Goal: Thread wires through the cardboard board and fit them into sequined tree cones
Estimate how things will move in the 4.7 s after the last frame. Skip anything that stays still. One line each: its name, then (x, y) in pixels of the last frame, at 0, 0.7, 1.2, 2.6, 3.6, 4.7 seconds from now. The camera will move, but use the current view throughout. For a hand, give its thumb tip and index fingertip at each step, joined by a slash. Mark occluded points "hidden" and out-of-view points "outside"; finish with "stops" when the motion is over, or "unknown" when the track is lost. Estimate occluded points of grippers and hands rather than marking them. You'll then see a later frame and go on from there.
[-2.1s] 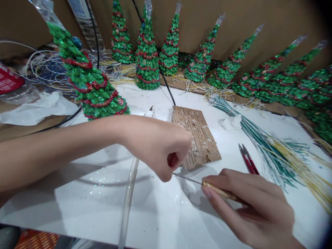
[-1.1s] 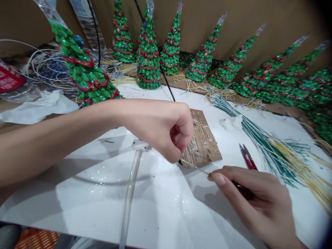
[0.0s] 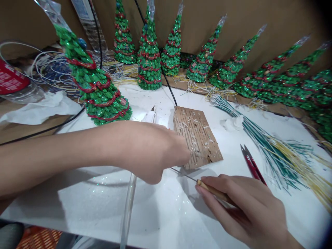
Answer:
wooden-handled awl: (203, 185) (206, 169) (208, 167) (232, 164) (224, 162) (215, 167)
left hand: (153, 161)/(164, 172) (169, 145)/(170, 154) (175, 141)/(173, 147) (206, 145)/(206, 144) (195, 136)/(203, 144) (189, 149)/(189, 157)
right hand: (204, 190)/(204, 190) (205, 173)/(208, 178) (211, 168)/(216, 190) (222, 165)/(230, 168) (223, 165)/(223, 172) (214, 171)/(214, 180)

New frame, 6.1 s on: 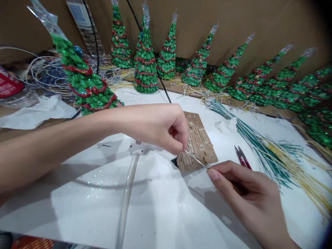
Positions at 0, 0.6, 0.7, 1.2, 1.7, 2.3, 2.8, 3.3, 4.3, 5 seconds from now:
wooden-handled awl: (209, 168) (208, 177) (208, 177) (205, 179) (205, 180) (204, 175) (205, 175) (205, 175) (205, 174) (212, 170)
left hand: (178, 148)/(181, 155) (166, 154)/(163, 162) (165, 154)/(162, 161) (160, 155)/(157, 162) (166, 151)/(161, 161) (177, 161)/(185, 169) (180, 161)/(185, 169) (182, 161)/(185, 168) (184, 162)/(187, 169) (194, 162)/(195, 161)
right hand: (208, 172)/(208, 182) (202, 176)/(202, 187) (201, 176)/(202, 187) (199, 180)/(200, 188) (200, 181)/(201, 189) (204, 180)/(204, 190) (206, 178)/(206, 188) (205, 178)/(206, 188) (205, 177)/(207, 187) (213, 172)/(213, 181)

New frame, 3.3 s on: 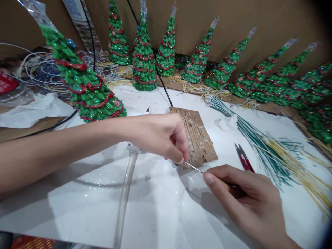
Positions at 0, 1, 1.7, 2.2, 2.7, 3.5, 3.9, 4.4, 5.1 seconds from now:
wooden-handled awl: (204, 173) (205, 172) (212, 168) (227, 163) (226, 163) (223, 162) (221, 161) stops
left hand: (181, 160)/(184, 167) (183, 161)/(186, 168) (193, 160)/(194, 159) (219, 154)/(220, 152) (216, 153)/(212, 153) (211, 153)/(210, 152) (210, 154)/(209, 152) (216, 151)/(207, 149) (211, 149)/(207, 150)
right hand: (205, 176)/(206, 186) (205, 176)/(207, 185) (213, 171)/(213, 179) (224, 168)/(225, 173) (222, 169)/(226, 174) (224, 162)/(218, 174) (225, 163)/(216, 168) (222, 162)/(221, 168) (222, 164)/(220, 173)

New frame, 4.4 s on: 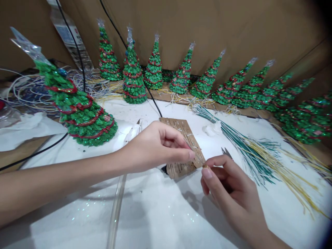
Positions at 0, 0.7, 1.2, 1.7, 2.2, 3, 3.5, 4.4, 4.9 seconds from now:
wooden-handled awl: (205, 166) (203, 166) (205, 168) (204, 166) (206, 168) (202, 168) (205, 164) (198, 170) (193, 158)
small brown cardboard board: (186, 140) (186, 140) (186, 140) (186, 140) (186, 140) (186, 140) (186, 140) (178, 144) (174, 144)
left hand: (196, 158)/(190, 157) (193, 157)/(189, 158) (193, 157)/(188, 159) (194, 155)/(191, 158) (191, 154)/(188, 162) (189, 156)/(187, 162) (189, 149)/(185, 157) (153, 118)/(164, 116) (72, 177)/(91, 178)
right hand: (204, 167)/(205, 174) (204, 169)/(204, 179) (208, 167)/(202, 181) (205, 166)/(204, 178) (201, 174)/(206, 179) (204, 170)/(204, 184) (208, 165)/(208, 182) (178, 175)/(190, 164) (178, 162)/(187, 153)

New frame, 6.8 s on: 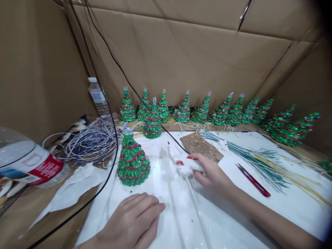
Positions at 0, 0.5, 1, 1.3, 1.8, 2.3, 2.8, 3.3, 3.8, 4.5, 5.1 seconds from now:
white hot glue gun: (186, 166) (206, 144) (205, 149) (195, 167) (196, 175) (194, 169) (195, 168) (195, 171) (195, 171) (201, 157) (201, 156)
right hand: (196, 171)/(188, 160) (202, 156)/(204, 160) (202, 163)/(203, 167) (196, 179)/(194, 179) (196, 186)/(192, 184) (194, 181)/(189, 178) (195, 182)/(190, 180) (194, 186)/(188, 182) (194, 185)/(189, 181) (199, 171)/(202, 178) (200, 168)/(201, 177)

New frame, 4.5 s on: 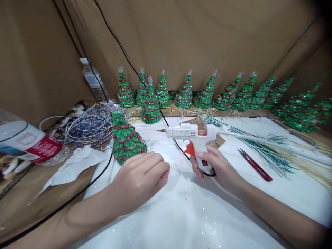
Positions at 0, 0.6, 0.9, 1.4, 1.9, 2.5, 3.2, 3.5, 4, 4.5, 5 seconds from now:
wooden-handled awl: (221, 159) (221, 159) (221, 159) (221, 159) (221, 159) (213, 153) (223, 143) (221, 149) (216, 146) stops
white hot glue gun: (197, 138) (197, 136) (197, 138) (189, 150) (184, 155) (188, 161) (182, 169) (179, 168) stops
left hand: (164, 168)/(166, 172) (156, 162)/(168, 156) (160, 161)/(164, 158) (183, 184)/(180, 157) (185, 176)/(183, 158) (177, 178)/(176, 163) (173, 176)/(169, 159) (167, 174)/(165, 158) (165, 174)/(162, 158) (169, 173)/(163, 158) (166, 174)/(161, 159)
right hand: (194, 152)/(198, 159) (196, 150)/(196, 159) (195, 150)/(195, 158) (187, 183)/(178, 174) (182, 185)/(171, 169) (216, 158)/(220, 159) (225, 147)/(222, 146) (224, 152)/(221, 152) (218, 148)/(215, 150) (217, 148)/(214, 150) (216, 149)/(213, 152)

